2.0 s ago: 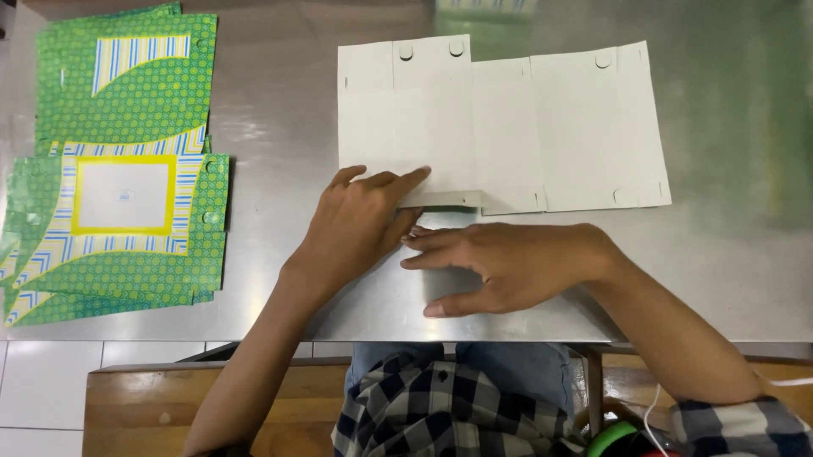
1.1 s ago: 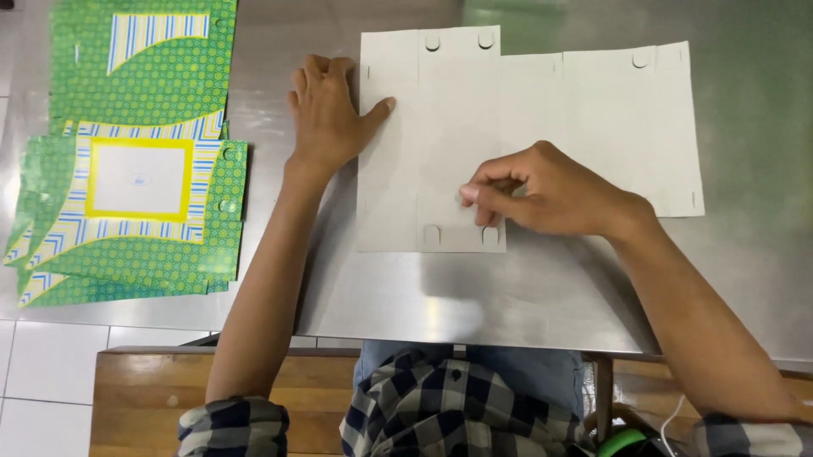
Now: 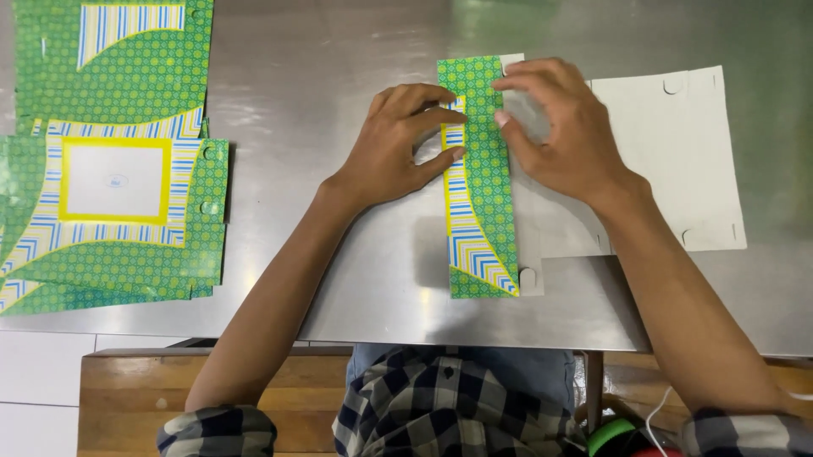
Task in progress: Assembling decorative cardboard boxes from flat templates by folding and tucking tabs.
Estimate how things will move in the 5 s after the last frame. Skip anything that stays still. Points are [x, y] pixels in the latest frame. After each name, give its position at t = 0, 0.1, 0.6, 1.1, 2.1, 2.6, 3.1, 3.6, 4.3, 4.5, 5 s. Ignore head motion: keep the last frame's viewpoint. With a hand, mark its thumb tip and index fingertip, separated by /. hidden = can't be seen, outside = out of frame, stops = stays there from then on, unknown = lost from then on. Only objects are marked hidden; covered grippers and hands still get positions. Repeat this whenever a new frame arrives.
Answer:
left hand: [461, 150]/[465, 123] [460, 148]/[463, 117] [446, 127]/[440, 82] [445, 191]/[421, 71] [442, 102]/[412, 60] [448, 161]/[420, 64] [458, 209]/[433, 76] [442, 126]/[425, 71] [455, 219]/[431, 76] [501, 225]/[462, 85] [423, 141]/[429, 93]
right hand: [503, 115]/[498, 87] [481, 138]/[478, 89] [473, 139]/[472, 85] [473, 138]/[472, 83] [471, 141]/[471, 87] [471, 141]/[470, 86] [471, 141]/[471, 86] [470, 141]/[470, 86] [471, 141]/[471, 86] [503, 109]/[498, 69] [521, 99]/[507, 75]

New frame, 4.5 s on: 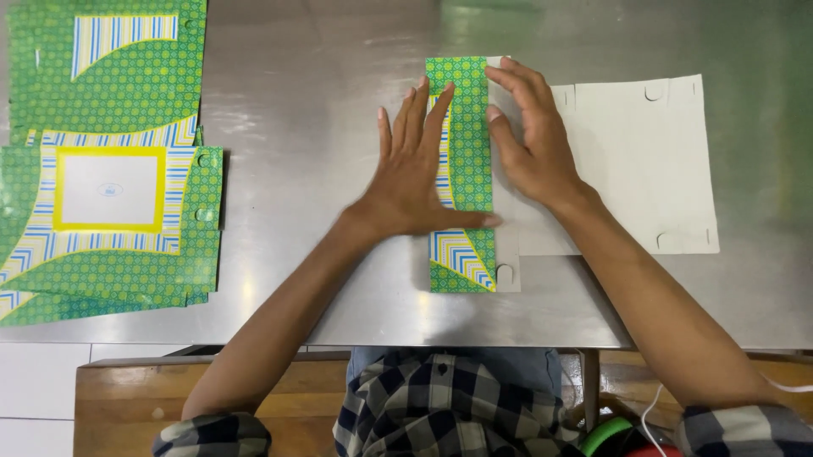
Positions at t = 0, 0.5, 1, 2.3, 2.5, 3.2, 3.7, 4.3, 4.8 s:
green and white cardboard box template: [559, 170] [548, 167] [542, 140] [528, 127] [530, 131] [549, 157] [547, 162] stops
left hand: [491, 225]/[450, 89] [413, 144]/[418, 98] [416, 106]/[432, 72] [411, 143]/[420, 176] [414, 150]/[421, 183] [451, 174]/[447, 102] [417, 111]/[408, 75] [431, 182]/[408, 65] [432, 215]/[405, 69]
right hand: [490, 111]/[484, 72] [508, 102]/[493, 78] [464, 154]/[460, 164] [458, 177]/[438, 178] [469, 138]/[461, 109] [491, 116]/[482, 74] [452, 151]/[450, 98] stops

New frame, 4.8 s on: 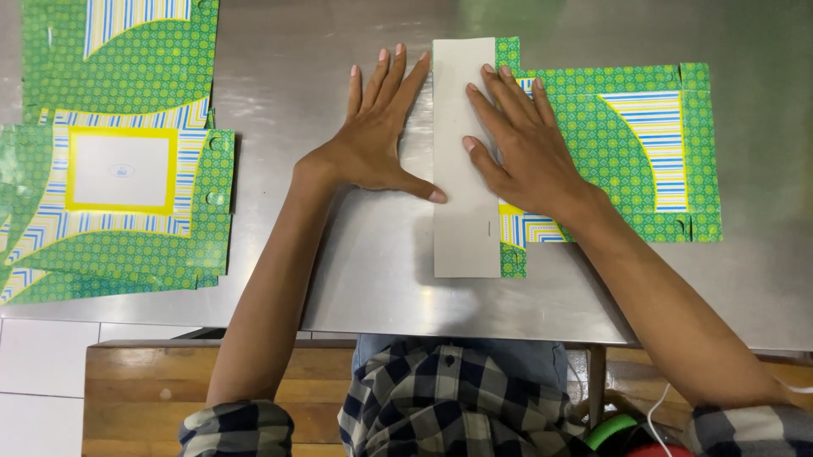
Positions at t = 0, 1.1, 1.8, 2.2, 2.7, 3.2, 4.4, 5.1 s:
green and white cardboard box template: [564, 155] [564, 156] [563, 157] [564, 155] [567, 155] [567, 154] [584, 92] [592, 108]
left hand: [447, 206]/[425, 56] [436, 107]/[407, 48] [440, 212]/[425, 68] [440, 166]/[425, 63] [458, 139]/[429, 54] [499, 169]/[464, 63] [445, 91]/[458, 96] [420, 114]/[435, 121]
right hand: [469, 142]/[469, 86] [470, 140]/[470, 85] [470, 141]/[471, 85] [470, 141]/[471, 85] [472, 137]/[473, 84] [522, 83]/[504, 52] [506, 112]/[502, 111] [471, 285]/[480, 282]

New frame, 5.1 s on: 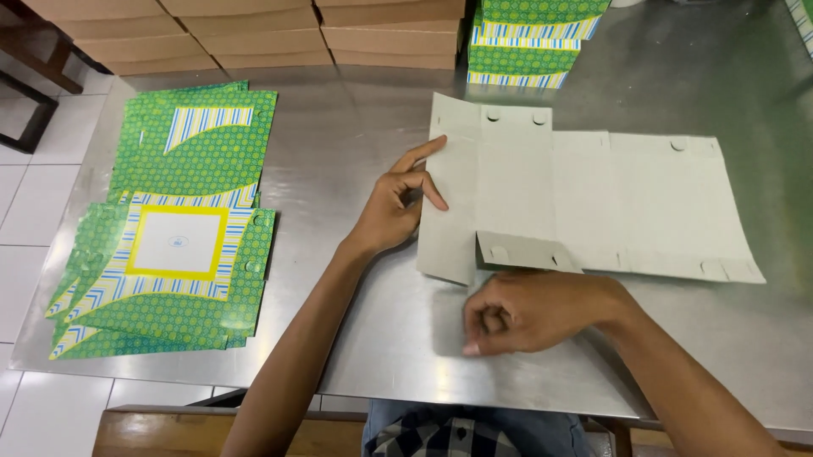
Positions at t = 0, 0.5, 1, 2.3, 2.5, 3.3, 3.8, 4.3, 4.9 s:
green and white cardboard box template: [572, 201] [583, 226] [576, 218] [586, 218] [585, 219] [588, 220] stops
left hand: [431, 202]/[443, 208] [430, 230]/[453, 237] [448, 280]/[459, 250] [464, 246]/[462, 184] [463, 246]/[462, 185] [464, 248]/[461, 185] [463, 248]/[462, 186] [465, 248]/[461, 186] [463, 246]/[460, 179]
right hand: [476, 352]/[484, 351] [490, 212]/[480, 191] [479, 218]/[475, 185] [461, 271]/[479, 182] [447, 271]/[473, 185] [473, 273]/[485, 185] [455, 268]/[472, 190] [490, 270]/[492, 190] [452, 264]/[468, 190]

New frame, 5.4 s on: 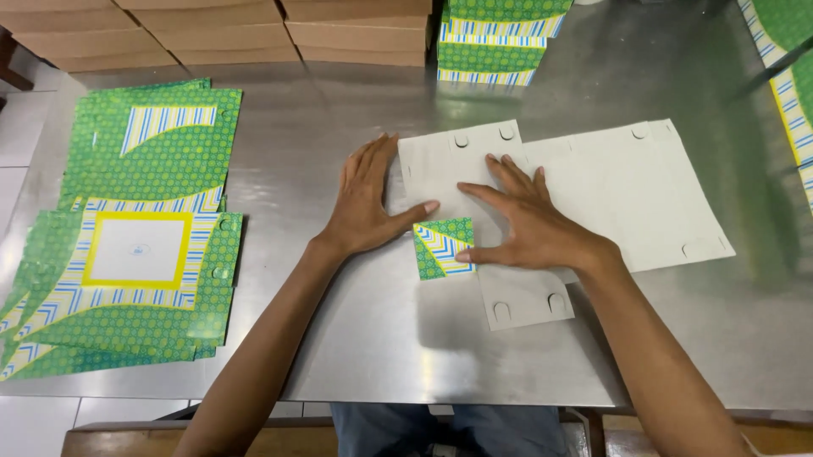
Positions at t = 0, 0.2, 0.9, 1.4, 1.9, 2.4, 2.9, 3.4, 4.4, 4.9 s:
green and white cardboard box template: [555, 207] [548, 206] [541, 211] [557, 240] [550, 240] [555, 238] [553, 220] [551, 235] stops
left hand: [435, 217]/[398, 141] [425, 214]/[402, 144] [419, 204]/[406, 135] [434, 219]/[432, 188] [439, 220]/[420, 203] [435, 218]/[426, 228] [438, 223]/[439, 221] [436, 221]/[434, 224] [435, 239]/[431, 225] [436, 248]/[434, 229]
right hand: [462, 261]/[459, 193] [462, 215]/[463, 224] [445, 250]/[451, 177] [484, 202]/[478, 170] [456, 194]/[442, 129] [441, 195]/[440, 128] [410, 194]/[415, 140] [445, 198]/[444, 138] [413, 195]/[433, 126] [446, 194]/[453, 116]

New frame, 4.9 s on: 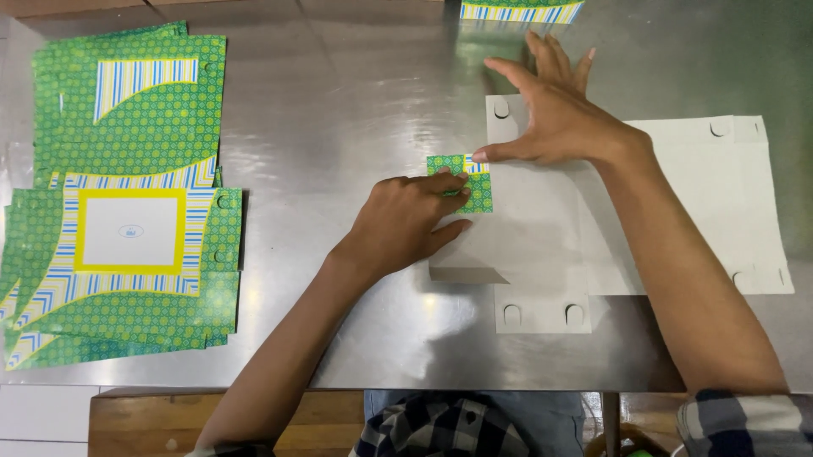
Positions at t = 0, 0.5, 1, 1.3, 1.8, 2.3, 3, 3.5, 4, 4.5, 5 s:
green and white cardboard box template: [597, 207] [600, 209] [600, 209] [576, 211] [572, 199] [573, 202] [592, 238] stops
left hand: [464, 223]/[461, 200] [464, 228]/[467, 185] [440, 156]/[443, 154] [425, 137]/[420, 141] [394, 107]/[427, 116] [482, 222]/[488, 172] [510, 264]/[513, 172] [504, 264]/[502, 207] stops
right hand: [476, 162]/[484, 64] [454, 160]/[466, 82] [485, 266]/[502, 263] [457, 305]/[487, 278] [489, 204]/[507, 219] [510, 171]/[493, 179] [578, 111]/[533, 154] [526, 174]/[538, 172] [488, 167]/[545, 134] [496, 167]/[536, 122] [523, 171]/[535, 127]

